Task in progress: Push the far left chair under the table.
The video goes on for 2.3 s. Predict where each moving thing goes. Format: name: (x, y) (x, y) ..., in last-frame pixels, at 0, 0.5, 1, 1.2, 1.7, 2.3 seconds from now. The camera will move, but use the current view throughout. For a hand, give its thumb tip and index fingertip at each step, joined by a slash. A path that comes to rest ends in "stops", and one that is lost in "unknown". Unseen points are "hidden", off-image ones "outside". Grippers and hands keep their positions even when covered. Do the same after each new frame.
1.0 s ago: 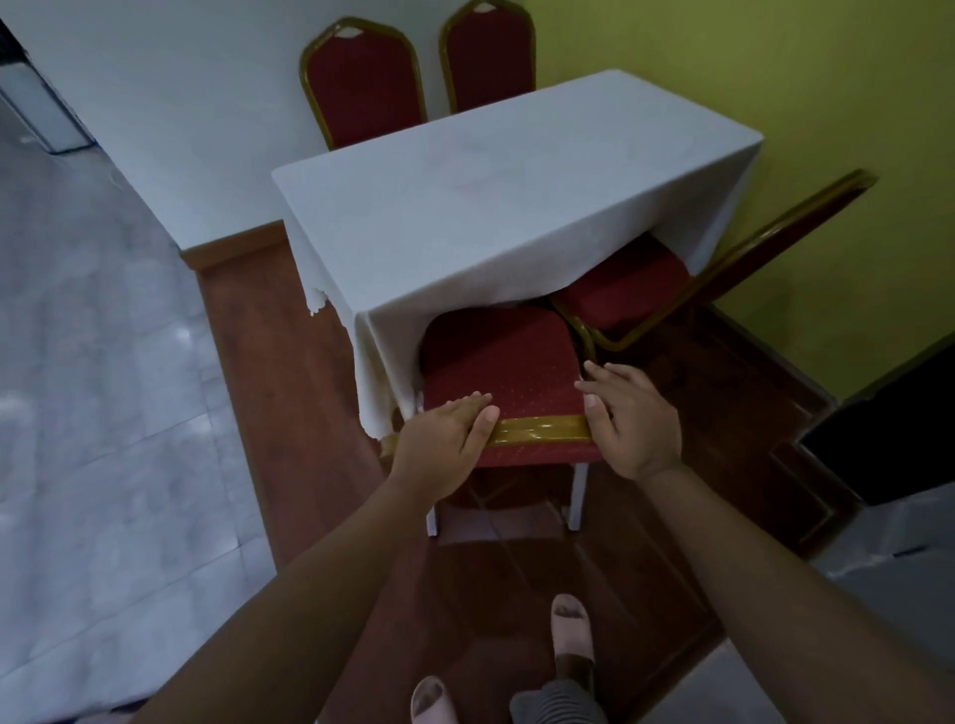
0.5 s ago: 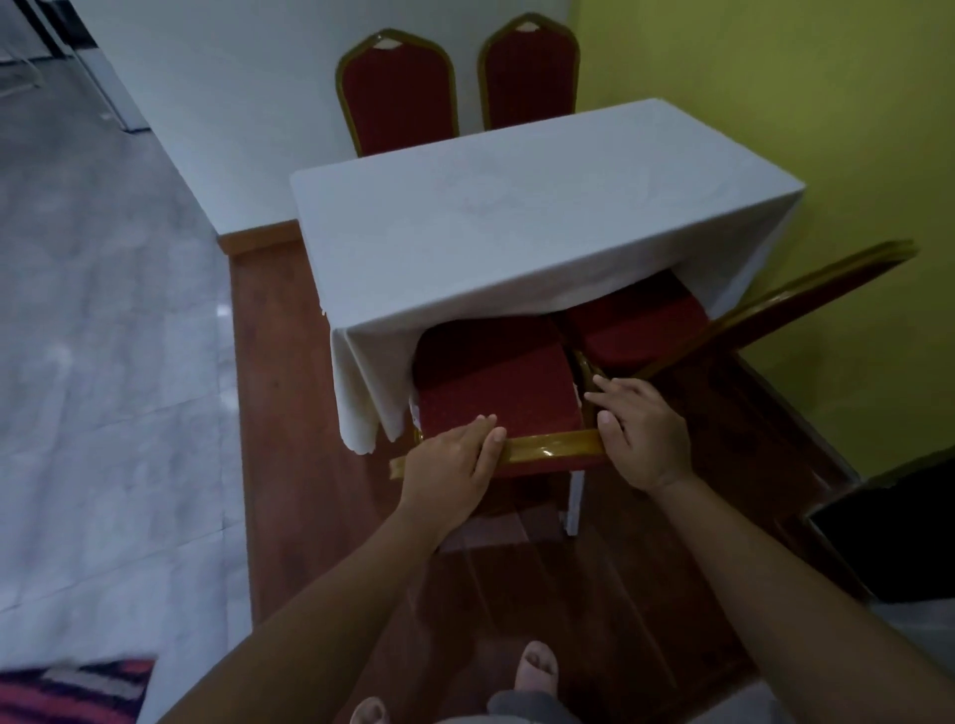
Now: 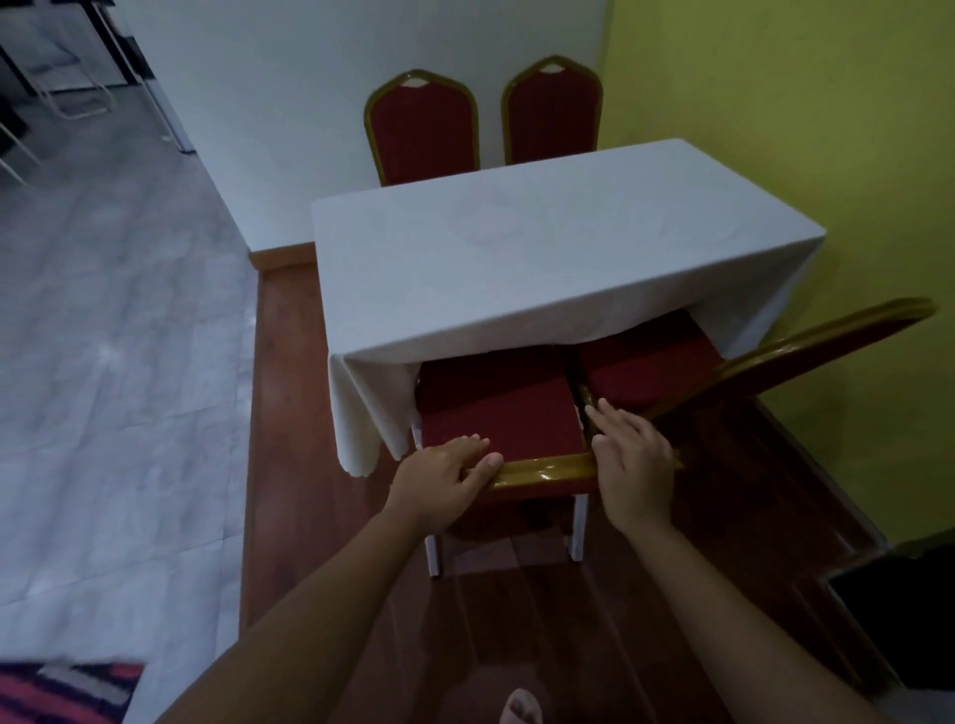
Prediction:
red padded chair with gold frame: (504, 442) (509, 419) (528, 398) (529, 398) (509, 404) (467, 400)
left hand: (496, 452)/(490, 434) (514, 434)/(496, 410) (562, 394)/(544, 387) (558, 396)/(542, 393) (549, 415)/(543, 382) (476, 338)/(483, 315)
right hand: (600, 430)/(588, 405) (616, 410)/(596, 388) (649, 361)/(628, 350) (648, 364)/(627, 351) (658, 370)/(651, 346) (600, 363)/(626, 348)

